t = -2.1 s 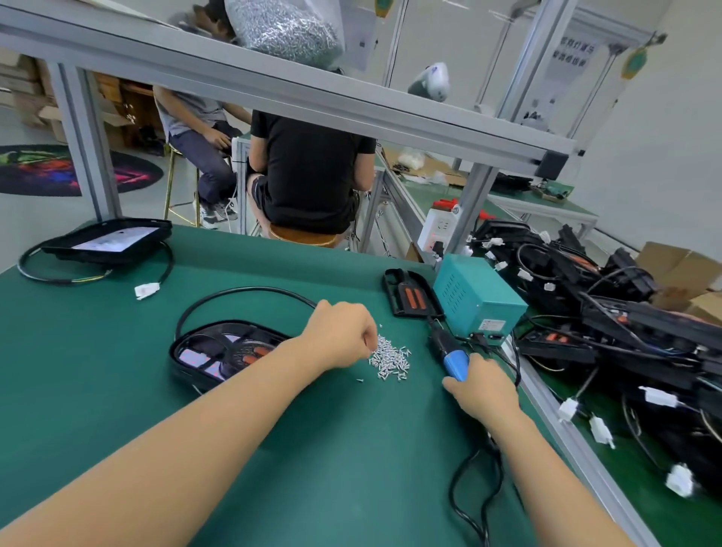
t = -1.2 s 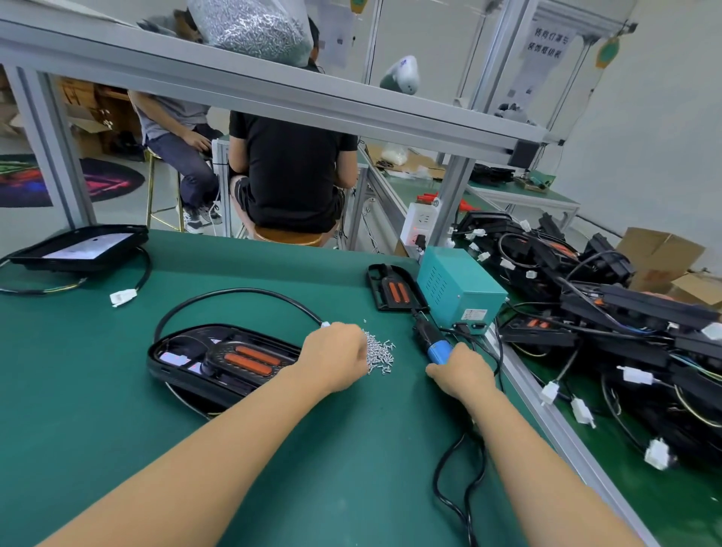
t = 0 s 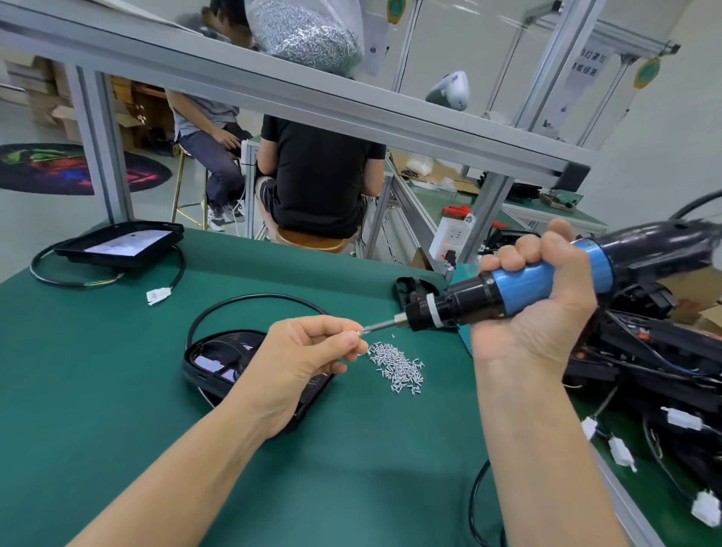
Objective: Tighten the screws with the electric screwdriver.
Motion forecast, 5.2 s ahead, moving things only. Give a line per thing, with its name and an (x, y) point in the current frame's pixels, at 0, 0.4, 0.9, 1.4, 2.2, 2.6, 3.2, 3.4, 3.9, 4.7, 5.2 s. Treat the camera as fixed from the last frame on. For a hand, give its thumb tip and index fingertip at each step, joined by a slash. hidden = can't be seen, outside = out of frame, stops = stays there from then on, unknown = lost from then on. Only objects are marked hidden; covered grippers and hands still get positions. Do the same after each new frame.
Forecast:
blue and black electric screwdriver: (547, 280) (533, 278) (499, 288) (484, 286) (485, 283) (484, 281) (480, 283) (479, 284) (470, 291) (455, 291) (418, 282)
black lamp casing with orange strips and cable: (243, 367) (243, 367) (243, 367) (243, 367) (243, 367) (243, 367) (243, 367) (243, 367) (243, 367) (260, 377) (263, 384)
small silver screw: (361, 332) (356, 334) (333, 324) (323, 316) (314, 313) (315, 315) (311, 318) (311, 319) (307, 321) (303, 324) (278, 327)
left hand: (356, 340)/(365, 338) (351, 341)/(362, 339) (327, 328)/(332, 320) (320, 319)/(328, 314) (310, 320)/(318, 310) (311, 325)/(319, 315) (308, 327)/(316, 315) (307, 327)/(315, 317) (306, 327)/(308, 315) (235, 323)/(201, 357) (249, 341)/(252, 335)
right hand: (526, 233)/(550, 225) (514, 238)/(534, 223) (470, 254)/(501, 238) (462, 249)/(491, 236) (464, 247)/(491, 230) (462, 246)/(490, 226) (456, 251)/(485, 229) (454, 253)/(484, 228) (442, 258)/(475, 238) (432, 260)/(463, 241) (391, 255)/(421, 233)

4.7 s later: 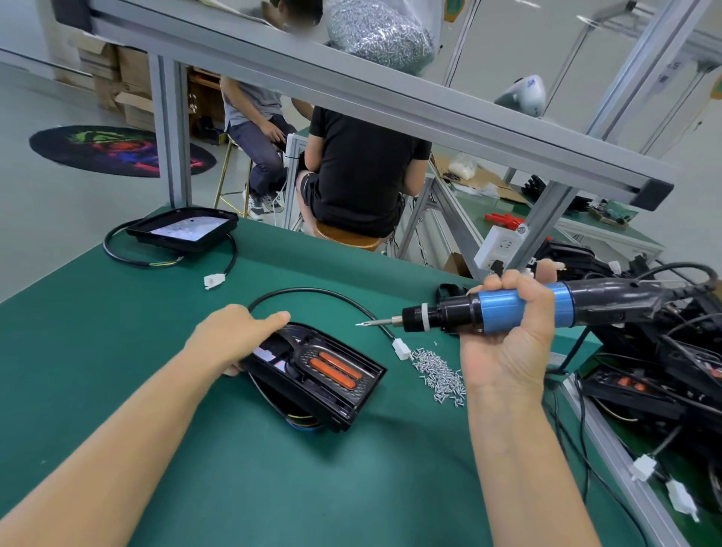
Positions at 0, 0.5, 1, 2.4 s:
blue and black electric screwdriver: (526, 308) (484, 294) (443, 282) (398, 273)
black lamp casing with orange strips and cable: (312, 372) (323, 380) (327, 382) (320, 381)
small silver screw: (361, 325) (336, 325) (317, 327) (292, 332)
left hand: (287, 316)/(252, 345) (302, 335)/(302, 329) (305, 331)/(305, 322) (292, 333)/(294, 330)
right hand: (503, 273)/(539, 257) (458, 264)/(493, 244) (417, 257)/(450, 231) (363, 262)/(380, 259)

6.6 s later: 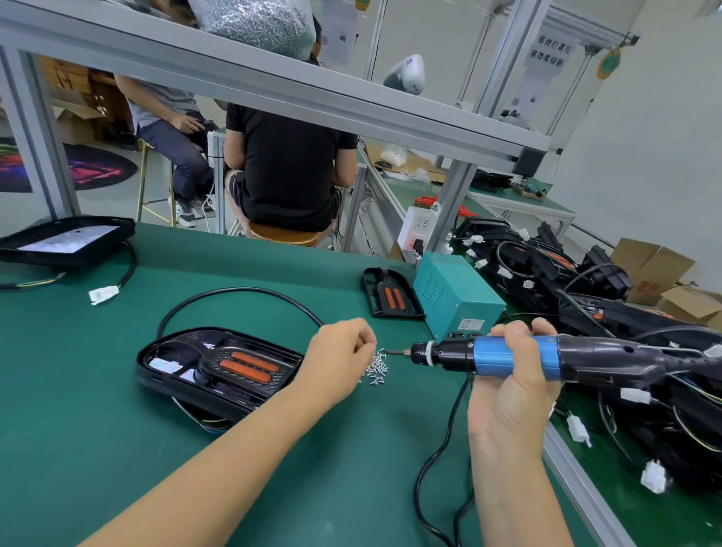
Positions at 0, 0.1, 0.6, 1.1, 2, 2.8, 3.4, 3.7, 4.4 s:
blue and black electric screwdriver: (525, 358) (522, 354) (499, 331) (484, 322) (398, 315) (384, 314) (492, 355) (509, 364) (525, 357)
black lamp casing with orange strips and cable: (226, 372) (226, 372) (226, 372) (226, 372) (230, 388) (222, 383) (216, 371) stops
small silver screw: hidden (374, 347) (331, 318) (317, 316) (282, 355) (275, 358) hidden hidden hidden
left hand: (367, 340)/(373, 348) (372, 341)/(376, 339) (325, 318)/(329, 319) (312, 319)/(317, 321) (251, 353)/(253, 361) (259, 351)/(261, 358) (352, 347)/(350, 351) (341, 367)/(349, 374) (358, 342)/(361, 344)
right hand: (497, 324)/(518, 318) (500, 321)/(533, 320) (479, 293)/(510, 292) (460, 283)/(490, 281) (373, 294)/(398, 279) (361, 296)/(384, 287) (468, 322)/(484, 318) (481, 337)/(484, 336) (504, 318)/(534, 321)

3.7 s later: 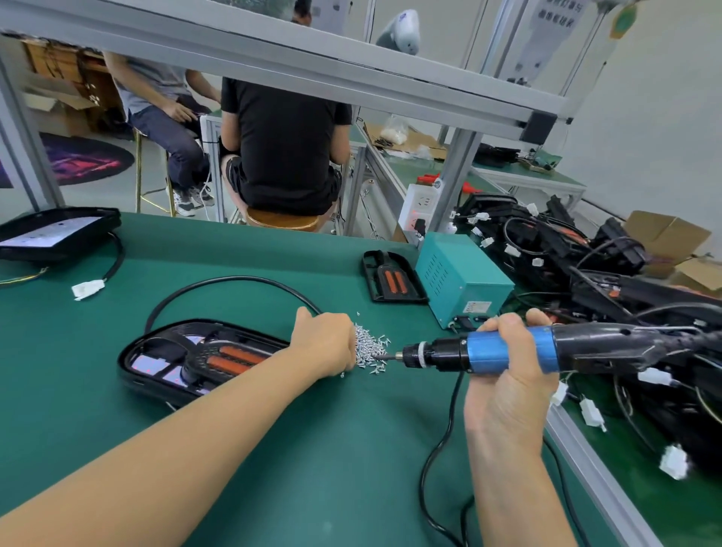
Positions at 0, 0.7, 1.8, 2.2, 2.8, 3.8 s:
blue and black electric screwdriver: (519, 350) (537, 343) (419, 288) (346, 268) (249, 290) (343, 290)
black lamp casing with orange strips and cable: (205, 364) (205, 364) (205, 364) (205, 364) (189, 387) (190, 377)
small silver screw: hidden (357, 330) (235, 325) (179, 330) (117, 388) hidden
left hand: (339, 357)/(348, 364) (354, 331)/(357, 334) (233, 335)/(245, 330) (144, 314)/(147, 314) (149, 362)/(149, 366) (147, 355)/(150, 361)
right hand: (487, 321)/(491, 320) (512, 301)/(547, 304) (394, 247)/(425, 240) (317, 236)/(341, 225) (207, 274)/(243, 251) (317, 259)/(343, 248)

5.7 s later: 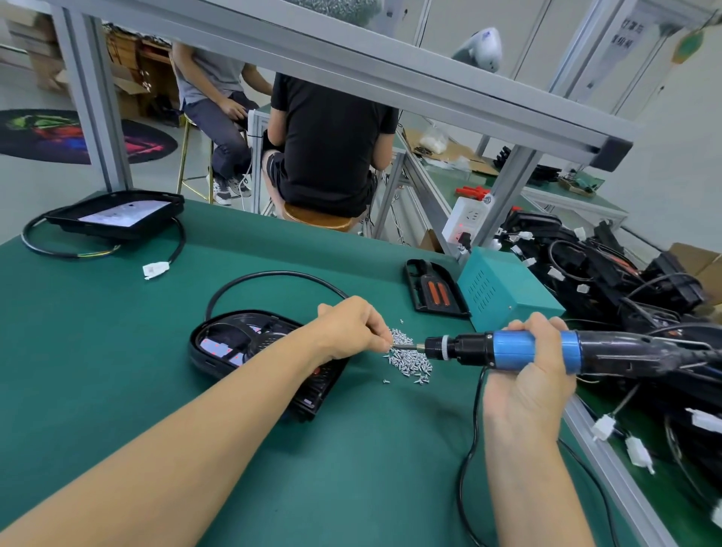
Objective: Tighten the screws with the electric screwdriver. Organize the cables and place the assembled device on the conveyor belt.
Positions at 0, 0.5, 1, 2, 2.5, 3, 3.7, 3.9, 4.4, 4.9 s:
blue and black electric screwdriver: hidden (529, 347) (507, 328) (330, 362) (306, 376) (571, 358) (515, 408) (505, 409) (505, 417) (500, 399)
black lamp casing with orange strips and cable: (262, 352) (262, 352) (262, 352) (244, 381) (247, 383) (265, 384) (268, 383) (269, 382) (274, 380) (264, 380)
small silver screw: (393, 346) (391, 344) (362, 355) (281, 424) hidden hidden hidden hidden hidden hidden
left hand: (390, 345)/(392, 346) (394, 352)/(390, 354) (352, 321)/(344, 326) (225, 352)/(196, 312) (218, 353)/(204, 316) (220, 356)/(205, 320) (222, 358)/(209, 326) (222, 358)/(205, 324) (223, 360)/(208, 325) (221, 354)/(202, 317)

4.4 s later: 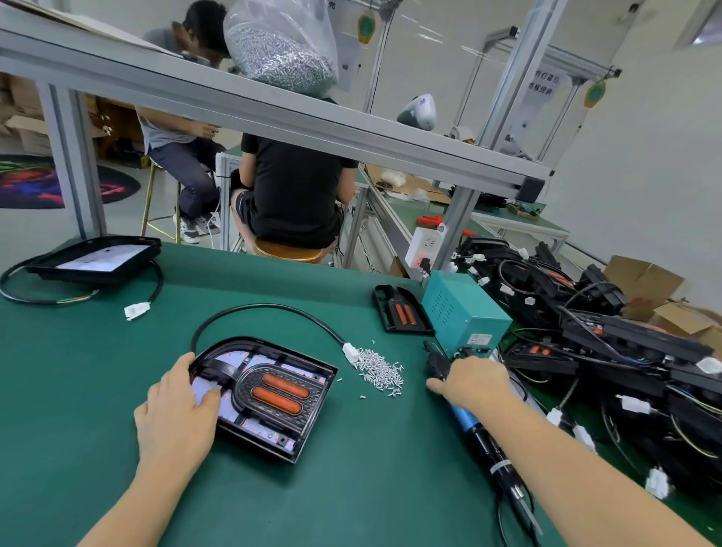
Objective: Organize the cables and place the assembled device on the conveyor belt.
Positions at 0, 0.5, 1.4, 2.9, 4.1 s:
blue and black electric screwdriver: (464, 413) (457, 397) (457, 397) (457, 397) hidden
black lamp casing with orange strips and cable: (265, 394) (259, 394) (251, 391) (281, 361) (591, 393)
left hand: (210, 390)/(193, 359) (208, 384)/(187, 352) (187, 392)/(187, 348) (276, 359)/(270, 325) (447, 351)/(467, 332)
right hand: (429, 373)/(463, 382) (330, 325)/(331, 320) (314, 346)/(307, 338) (334, 362)/(325, 354) (534, 422)/(562, 391)

